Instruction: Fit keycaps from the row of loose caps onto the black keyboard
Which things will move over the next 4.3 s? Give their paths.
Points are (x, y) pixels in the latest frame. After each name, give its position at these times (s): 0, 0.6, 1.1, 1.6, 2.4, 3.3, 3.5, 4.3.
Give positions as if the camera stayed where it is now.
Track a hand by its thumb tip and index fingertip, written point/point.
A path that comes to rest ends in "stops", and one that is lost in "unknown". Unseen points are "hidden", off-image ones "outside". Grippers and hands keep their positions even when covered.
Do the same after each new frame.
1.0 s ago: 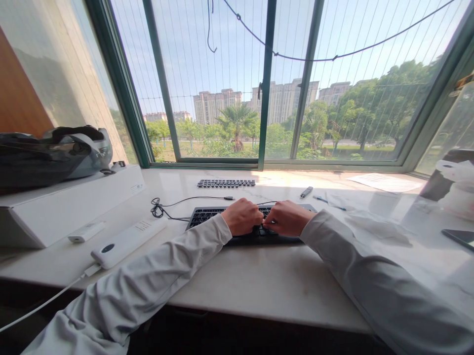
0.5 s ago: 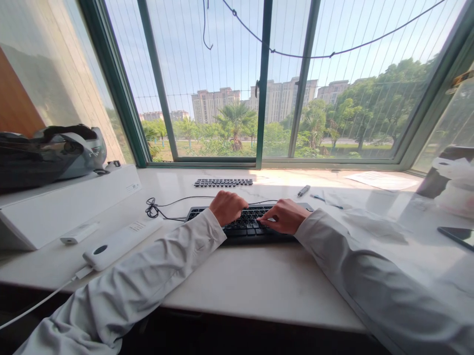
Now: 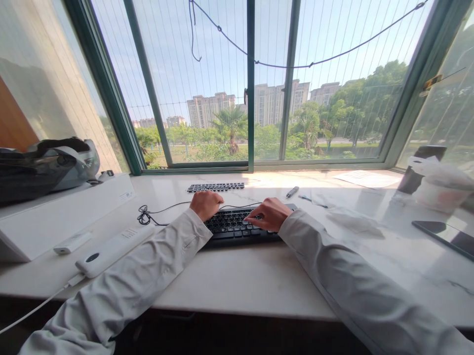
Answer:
left hand: (220, 202)/(224, 202) (225, 192)/(224, 191) (231, 192)/(228, 193) unknown
right hand: (249, 220)/(248, 220) (251, 216)/(252, 218) (251, 215)/(251, 216) (251, 214)/(251, 215) (243, 210)/(245, 205) (240, 207)/(242, 208) stops

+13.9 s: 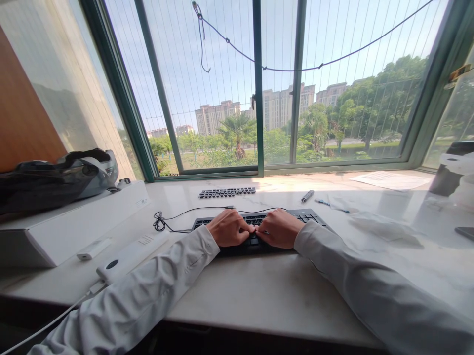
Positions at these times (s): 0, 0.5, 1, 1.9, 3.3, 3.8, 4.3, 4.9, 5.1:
left hand: (252, 229)/(252, 236) (250, 233)/(246, 239) (238, 216)/(244, 216) (234, 197)/(230, 195) (250, 215)/(251, 210) (254, 221)/(251, 209) (252, 222)/(250, 214) (251, 228)/(248, 218) (252, 228)/(248, 219)
right hand: (257, 230)/(267, 235) (257, 234)/(266, 236) (258, 224)/(258, 225) (262, 221)/(267, 226) (253, 216)/(253, 212) (254, 216)/(250, 214) (256, 217)/(253, 216) (252, 221)/(253, 214) (253, 222)/(253, 217)

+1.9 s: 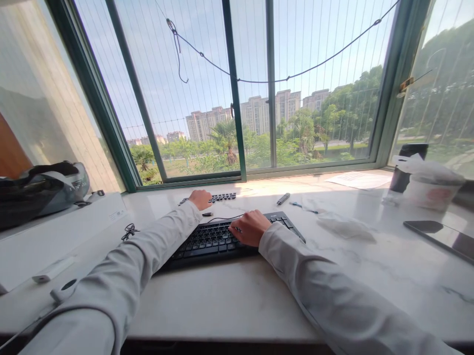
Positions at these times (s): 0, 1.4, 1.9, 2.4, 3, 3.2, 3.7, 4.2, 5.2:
small black keycap: hidden (219, 222) (218, 221) (220, 224) (218, 227) (219, 228) (220, 229) (219, 235) (217, 239)
left hand: (212, 204)/(209, 202) (217, 223)/(220, 217) (220, 228)/(220, 217) (219, 229)/(219, 221) (219, 235)/(219, 225) (220, 236)/(219, 226) (217, 233)/(221, 228) (214, 237)/(220, 236) unknown
right hand: (231, 228)/(238, 232) (221, 224)/(224, 219) (219, 223)/(220, 221) (224, 224)/(224, 222) (221, 228)/(225, 221) (222, 229)/(225, 224) (223, 229)/(224, 225) (222, 234)/(222, 231) (218, 237)/(226, 241)

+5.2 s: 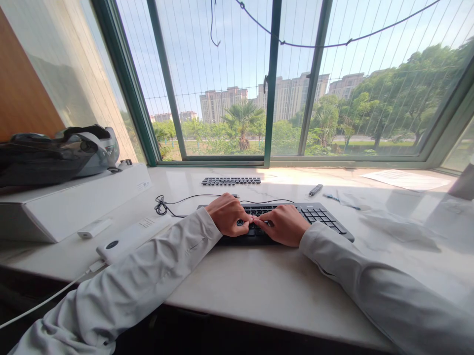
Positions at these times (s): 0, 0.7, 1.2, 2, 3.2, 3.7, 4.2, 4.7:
right hand: (256, 221)/(259, 225) (256, 222)/(266, 230) (255, 219)/(261, 225) (262, 213)/(262, 218) (271, 200)/(268, 195) (260, 204)/(256, 197) (262, 198)/(257, 205) (262, 200)/(257, 203)

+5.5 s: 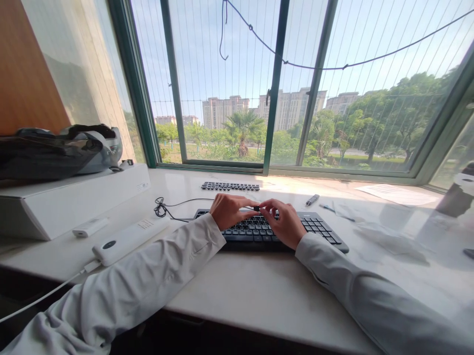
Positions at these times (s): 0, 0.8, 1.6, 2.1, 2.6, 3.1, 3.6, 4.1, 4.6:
small black keycap: (257, 208) (256, 214) (248, 225) stops
left hand: (259, 214)/(260, 204) (255, 218)/(255, 213) (244, 226)/(247, 224) (242, 226)/(245, 223) (245, 224)/(242, 225) stops
right hand: (262, 210)/(260, 209) (257, 213)/(256, 212) (253, 225)/(252, 223) (252, 229)/(246, 228) (252, 231)/(248, 234) stops

